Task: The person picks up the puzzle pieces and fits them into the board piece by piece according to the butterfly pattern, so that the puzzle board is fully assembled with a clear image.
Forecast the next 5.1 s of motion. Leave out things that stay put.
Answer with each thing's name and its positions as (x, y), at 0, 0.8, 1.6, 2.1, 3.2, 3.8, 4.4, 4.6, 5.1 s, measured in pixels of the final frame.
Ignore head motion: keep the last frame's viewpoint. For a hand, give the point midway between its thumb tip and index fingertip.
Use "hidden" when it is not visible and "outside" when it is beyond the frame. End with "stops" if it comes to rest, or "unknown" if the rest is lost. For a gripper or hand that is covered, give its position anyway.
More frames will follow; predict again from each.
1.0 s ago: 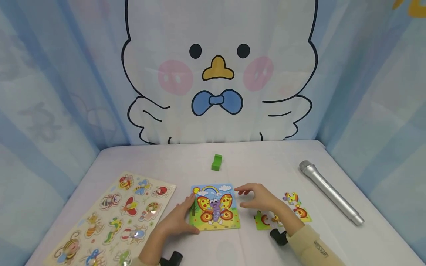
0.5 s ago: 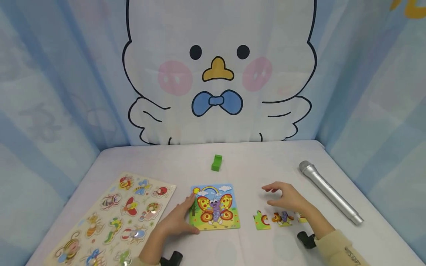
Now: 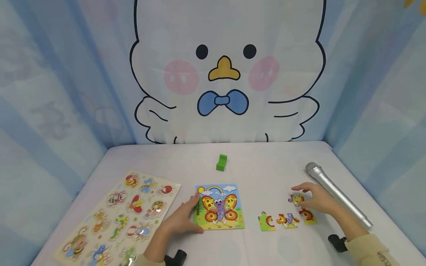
puzzle piece with yellow upper wing: (297, 199) (297, 199) (288, 196) (269, 197) (230, 202) stops
right hand: (295, 196) (301, 200) (291, 199) (272, 200) (232, 206) (231, 208) (232, 207) (231, 207) (235, 202)

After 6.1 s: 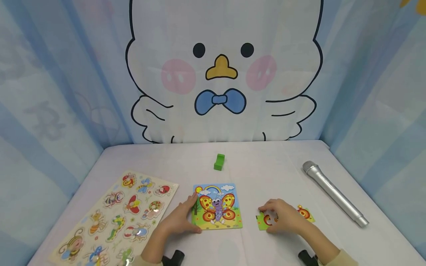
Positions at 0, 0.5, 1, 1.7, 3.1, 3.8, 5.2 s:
green corner puzzle piece: (265, 221) (265, 220) (252, 217) (221, 215) (200, 219) stops
right hand: (262, 219) (264, 219) (252, 216) (220, 215) (202, 219) (220, 211) (285, 217)

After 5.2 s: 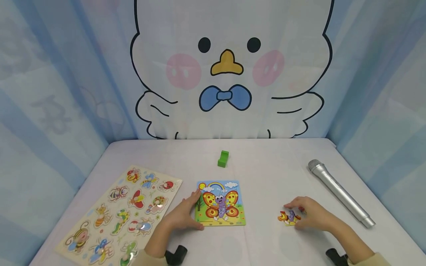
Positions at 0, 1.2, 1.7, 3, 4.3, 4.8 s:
puzzle piece with purple butterfly body: (289, 217) (273, 213) (248, 212) (221, 213) stops
right hand: (288, 216) (272, 213) (247, 212) (220, 215) (244, 206) (270, 203)

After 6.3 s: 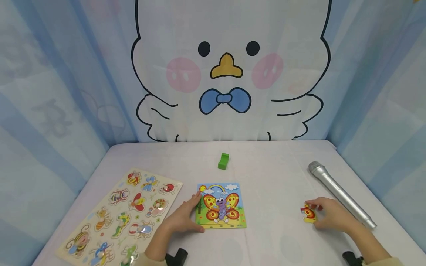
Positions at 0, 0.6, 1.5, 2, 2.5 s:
corner puzzle piece with orange wing: (310, 214) (295, 212) (251, 212) (235, 215) (233, 215)
right hand: (310, 213) (295, 212) (252, 212) (237, 215) (235, 217)

